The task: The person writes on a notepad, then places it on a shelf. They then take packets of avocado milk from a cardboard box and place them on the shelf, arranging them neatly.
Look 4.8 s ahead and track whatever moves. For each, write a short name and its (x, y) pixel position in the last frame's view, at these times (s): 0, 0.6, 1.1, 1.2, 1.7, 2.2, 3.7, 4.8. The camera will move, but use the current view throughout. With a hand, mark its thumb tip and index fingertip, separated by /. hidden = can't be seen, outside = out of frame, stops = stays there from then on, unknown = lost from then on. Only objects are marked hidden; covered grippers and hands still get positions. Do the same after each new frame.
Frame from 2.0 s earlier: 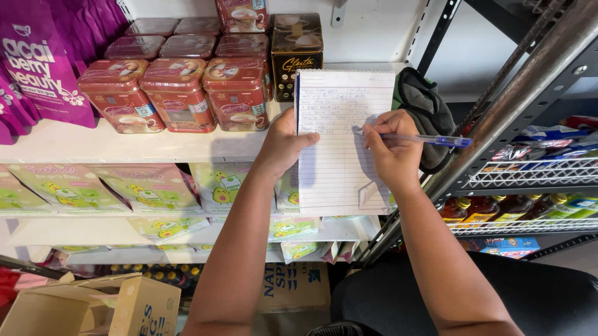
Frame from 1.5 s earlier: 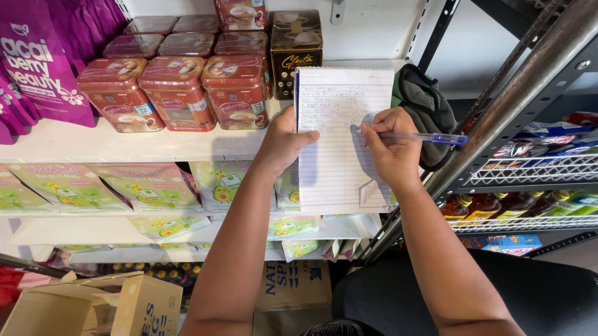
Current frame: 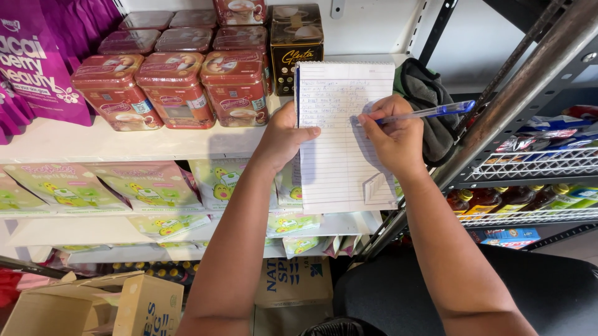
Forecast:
white lined spiral notepad: (347, 136) (347, 137) (347, 137) (347, 137) (346, 137) (342, 138) (309, 224) (233, 307)
blue ballpoint pen: (420, 114) (422, 116) (421, 115) (421, 116) (428, 106) (367, 110) (323, 209) (239, 295)
left hand: (320, 129)/(322, 107) (319, 130)/(320, 108) (320, 131)/(320, 109) (319, 131)/(320, 109) (319, 132)/(320, 108) (316, 131)/(317, 107) (299, 233)/(265, 212) (222, 332)/(182, 302)
right hand: (361, 120)/(376, 122) (363, 121)/(376, 123) (362, 122)/(376, 124) (363, 120)/(376, 122) (372, 113)/(381, 119) (373, 149)/(373, 148) (335, 233)/(343, 233) (257, 322)/(263, 319)

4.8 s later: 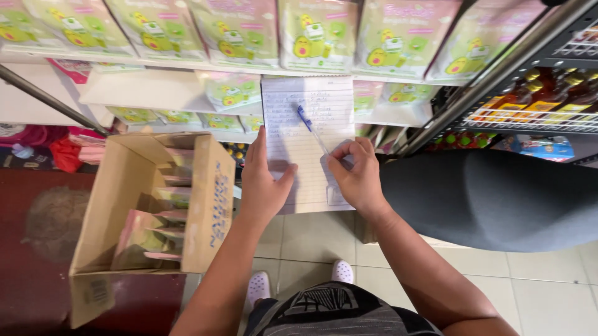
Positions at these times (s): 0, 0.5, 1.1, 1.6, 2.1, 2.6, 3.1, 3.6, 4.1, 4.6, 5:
white lined spiral notepad: (309, 143) (214, 152) (204, 148) (199, 151) (134, 158) (93, 168) (86, 164) (40, 165) (33, 153) (82, 133) (96, 114)
blue ballpoint pen: (315, 133) (222, 139) (208, 132) (204, 136) (142, 143) (104, 145) (104, 144) (51, 147) (48, 137) (85, 118) (100, 102)
left hand: (295, 166)/(261, 127) (196, 173)/(163, 132) (181, 168)/(156, 131) (170, 163)/(156, 131) (105, 164)/(96, 134) (58, 178)/(51, 150) (48, 170)/(50, 142) (11, 171)/(16, 144) (2, 164)/(0, 138) (73, 144)/(63, 124) (91, 123)/(81, 106)
right hand: (330, 161)/(337, 159) (236, 165)/(243, 164) (222, 156)/(230, 157) (216, 159)/(223, 160) (150, 168)/(158, 170) (118, 169)/(125, 168) (112, 169)/(119, 169) (52, 170)/(63, 171) (54, 159)/(67, 159) (91, 135)/(100, 135) (107, 116)/(112, 116)

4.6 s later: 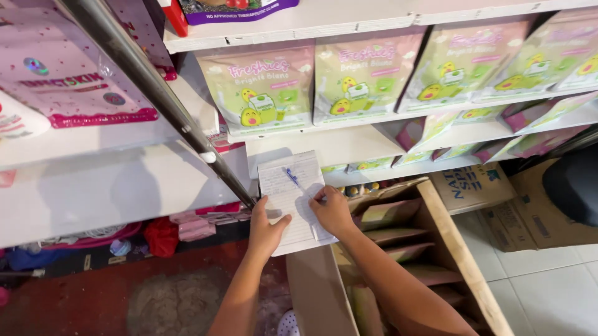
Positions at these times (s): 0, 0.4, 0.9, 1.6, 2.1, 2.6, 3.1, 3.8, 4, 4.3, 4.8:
white lined spiral notepad: (296, 202) (273, 176) (262, 177) (265, 161) (259, 155) (255, 153) (255, 151) (259, 152) (261, 153) (266, 154) (273, 163)
blue ballpoint pen: (299, 185) (274, 162) (259, 158) (257, 155) (254, 147) (246, 145) (248, 143) (256, 146) (258, 148) (262, 149) (271, 161)
pink and green avocado milk pouch: hidden hidden hidden hidden hidden hidden hidden (297, 137) (306, 139) (309, 146) (303, 149)
left hand: (289, 216)/(265, 196) (278, 189)/(256, 174) (277, 190)/(255, 177) (282, 183)/(260, 175) (271, 160)/(268, 149) (269, 153)/(261, 132) (275, 150)/(263, 131) (273, 154)/(274, 135) (272, 155)/(275, 138) (269, 152)/(273, 139) (288, 165)/(285, 148)
right hand: (312, 201)/(318, 200) (289, 179)/(295, 177) (282, 174)/(286, 170) (281, 166)/(282, 162) (276, 158)/(280, 146) (277, 137)/(283, 125) (278, 125)/(279, 117) (306, 137)/(313, 129) (310, 149)/(319, 140) (312, 166)/(328, 157) (306, 166)/(317, 169)

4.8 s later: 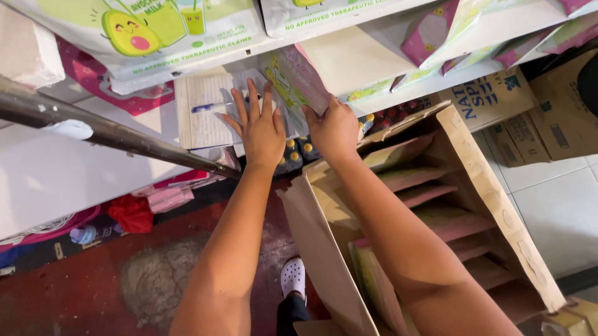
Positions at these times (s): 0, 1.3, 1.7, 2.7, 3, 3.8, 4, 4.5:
pink and green avocado milk pouch: (294, 84) (413, 154) (438, 188) (431, 172) (422, 161) hidden hidden hidden
left hand: (277, 111)/(268, 86) (364, 144)/(344, 76) (393, 202)/(380, 170) (408, 181)/(398, 150) (353, 148)/(333, 120) (285, 114)/(256, 89) (281, 113)/(253, 87) (278, 101)/(254, 74)
right hand: (305, 110)/(321, 111) (439, 195)/(441, 193) (477, 185)/(477, 171) (450, 163)/(456, 155) (411, 134)/(415, 126) (302, 119)/(296, 80) (292, 113)/(286, 75) (285, 101)/(280, 62)

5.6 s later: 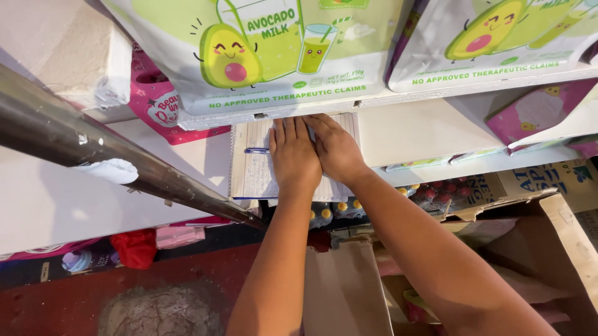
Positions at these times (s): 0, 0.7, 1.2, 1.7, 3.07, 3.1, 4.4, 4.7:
white lined spiral notepad: (295, 157) (294, 162) (292, 162) (289, 164) (463, 124) (465, 124) (480, 96) (480, 96)
blue ballpoint pen: (282, 150) (282, 154) (285, 154) (279, 152) (444, 97) (448, 98) (535, 95) (535, 95)
left hand: (311, 140)/(295, 114) (311, 141)/(298, 116) (310, 132)/(296, 113) (311, 131)/(295, 111) (428, 125)/(409, 96) (433, 126)/(418, 95) (327, 57)/(270, 22) (319, 50)/(267, 17)
right hand: (317, 138)/(306, 117) (319, 139)/(309, 120) (337, 151)/(324, 132) (321, 131)/(321, 123) (453, 111)/(486, 103) (454, 113)/(489, 104) (336, 48)/outside (343, 21)/outside

